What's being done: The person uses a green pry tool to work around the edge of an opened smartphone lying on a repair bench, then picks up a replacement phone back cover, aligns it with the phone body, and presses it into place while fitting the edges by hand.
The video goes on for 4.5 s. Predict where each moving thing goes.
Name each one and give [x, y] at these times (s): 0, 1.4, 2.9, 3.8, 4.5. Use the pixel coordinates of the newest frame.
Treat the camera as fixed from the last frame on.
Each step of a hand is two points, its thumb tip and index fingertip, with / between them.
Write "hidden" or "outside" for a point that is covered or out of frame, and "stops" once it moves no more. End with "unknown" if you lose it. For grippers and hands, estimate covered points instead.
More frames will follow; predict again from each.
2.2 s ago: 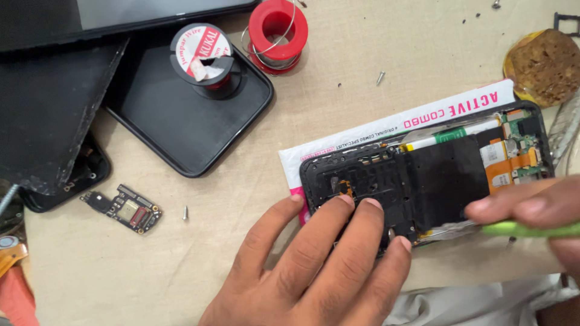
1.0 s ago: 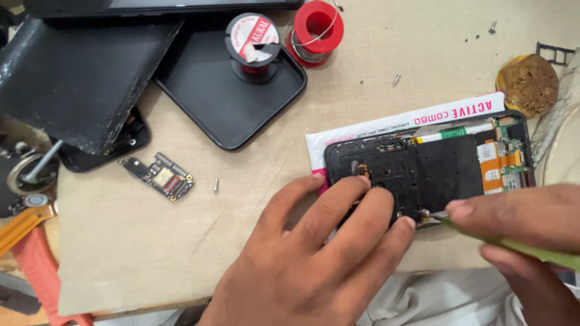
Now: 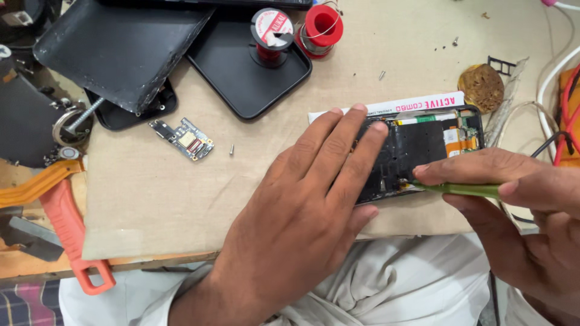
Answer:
green precision screwdriver: [467, 189] [522, 17] [466, 125] [407, 158] hidden
opened black smartphone with ACTIVE screen film: [406, 156] [407, 155] [398, 147] [370, 145] [376, 147]
left hand: [376, 212]/[372, 129] [354, 224]/[349, 118] [363, 227]/[349, 84] [357, 208]/[330, 85] [360, 199]/[339, 90]
right hand: [460, 196]/[498, 168] [505, 33]/[500, 21] [449, 123]/[432, 114] [392, 169]/[378, 141] [439, 156]/[432, 132]

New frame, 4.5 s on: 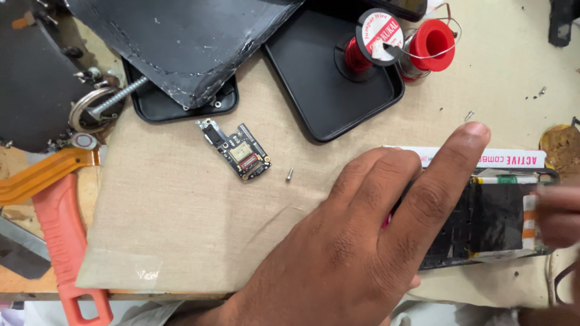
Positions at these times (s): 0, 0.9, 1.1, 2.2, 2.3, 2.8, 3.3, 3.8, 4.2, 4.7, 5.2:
green precision screwdriver: hidden [509, 213] [507, 213] [492, 216] [468, 202] [506, 207] [518, 236] [517, 236] [519, 223] [522, 208] [540, 109]
opened black smartphone with ACTIVE screen film: [471, 220] [472, 219] [471, 219] [474, 216] [473, 220] [480, 224] [474, 227] [471, 227] [470, 230] [470, 228] [483, 225]
left hand: [417, 264]/[453, 144] [433, 278]/[452, 146] [431, 269]/[449, 147] [411, 256]/[413, 213] [410, 243]/[412, 215] [413, 277]/[432, 187] [418, 281]/[465, 134] [415, 278]/[459, 134] [416, 273]/[464, 124] [419, 285]/[448, 150] [412, 294]/[435, 220]
right hand: [492, 218]/[490, 190] outside/[534, 212] [574, 215]/[532, 208] [466, 208]/[472, 189] [462, 205]/[468, 184] [471, 203]/[479, 179] [483, 220]/[475, 195] [481, 217]/[466, 195] [495, 212]/[496, 204] [497, 213]/[511, 200] [557, 151]/[562, 154]

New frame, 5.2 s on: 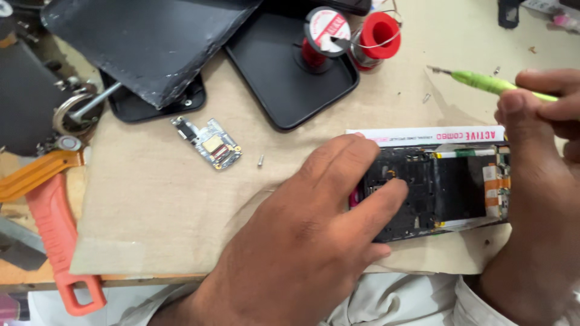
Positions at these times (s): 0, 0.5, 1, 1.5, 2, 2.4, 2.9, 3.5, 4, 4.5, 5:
green precision screwdriver: [494, 85] [505, 81] [460, 86] [497, 96] stops
opened black smartphone with ACTIVE screen film: [440, 192] [441, 194] [444, 195] [453, 200] [445, 201] [441, 196] [505, 130] [558, 104] [543, 123] [551, 128] [553, 132]
left hand: [385, 263]/[396, 192] [386, 259]/[385, 192] [383, 259]/[412, 179] [382, 254]/[406, 145] [382, 259]/[402, 146] [391, 256]/[386, 139] [402, 236]/[381, 96] [376, 224]/[369, 120] [365, 219]/[367, 135] [364, 222]/[367, 148] [363, 223]/[367, 152]
right hand: [517, 123]/[522, 126] [489, 122]/[506, 124] [468, 116]/[465, 106] [454, 217]/[470, 162] [421, 234]/[444, 148] [430, 234]/[431, 167] [521, 185]/[500, 98] outside/[554, 51] outside/[563, 62] outside/[560, 76] outside/[556, 84]

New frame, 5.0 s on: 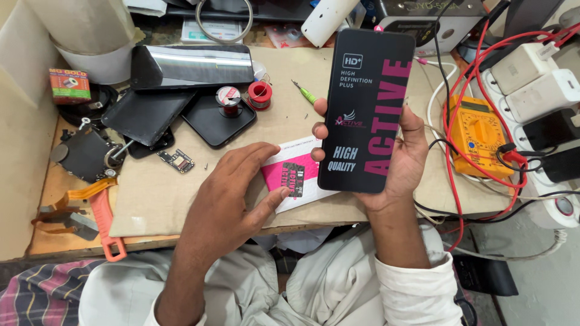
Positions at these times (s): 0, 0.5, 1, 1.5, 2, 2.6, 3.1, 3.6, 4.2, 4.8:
opened black smartphone with ACTIVE screen film: [366, 110] [357, 121] [351, 120] [349, 127] [347, 128] [346, 132] [341, 134] [338, 136] [329, 142] [338, 143]
left hand: [284, 195]/[272, 150] [286, 191]/[274, 149] [334, 196]/[297, 117] [339, 167]/[311, 112] [333, 174]/[313, 117] [318, 121]/[329, 107] [288, 108]/[321, 102] [285, 121]/[313, 101] [344, 150]/[338, 129] [355, 146]/[352, 133]
right hand: [411, 105]/[349, 87] [404, 111]/[335, 98] [392, 118]/[325, 105] [388, 121]/[345, 115] [388, 122]/[332, 117] [390, 128]/[355, 122] [389, 129]/[346, 128] [385, 128]/[358, 147] [382, 139]/[346, 139] [386, 140]/[349, 133]

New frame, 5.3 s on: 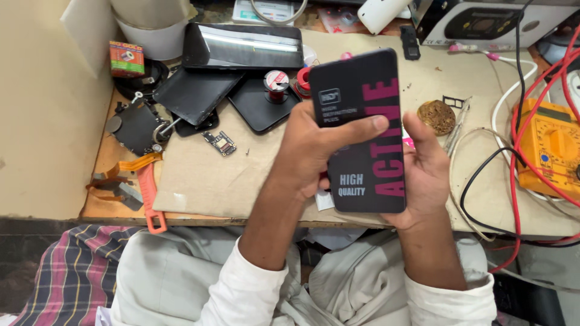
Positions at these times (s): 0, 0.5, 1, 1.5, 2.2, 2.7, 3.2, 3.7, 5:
opened black smartphone with ACTIVE screen film: [361, 131] [300, 113] [318, 127] [333, 109] [337, 110] [337, 108] [336, 108] [336, 109] [341, 113]
left hand: [381, 124]/[378, 110] [279, 106]/[296, 93] [310, 124]/[317, 93] [288, 73]/[324, 66] [260, 72]/[326, 67] [261, 68]/[338, 63] [260, 68]/[342, 60] [261, 68]/[341, 57] [261, 71]/[366, 69]
right hand: [422, 117]/[353, 117] [454, 107]/[374, 103] [481, 109]/[411, 98] [364, 147]/[379, 98] [353, 150]/[376, 90] [363, 156]/[377, 89] [366, 165]/[377, 87] [375, 157]/[383, 88] [381, 153]/[397, 93]

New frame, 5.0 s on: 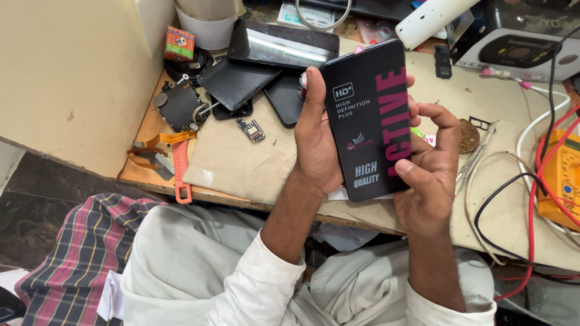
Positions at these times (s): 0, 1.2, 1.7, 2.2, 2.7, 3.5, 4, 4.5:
left hand: [302, 71]/[399, 83] [309, 76]/[402, 88] [309, 77]/[405, 91] [306, 74]/[395, 84] [308, 75]/[399, 90] [311, 77]/[401, 94] [311, 77]/[398, 88] [292, 76]/[395, 80]

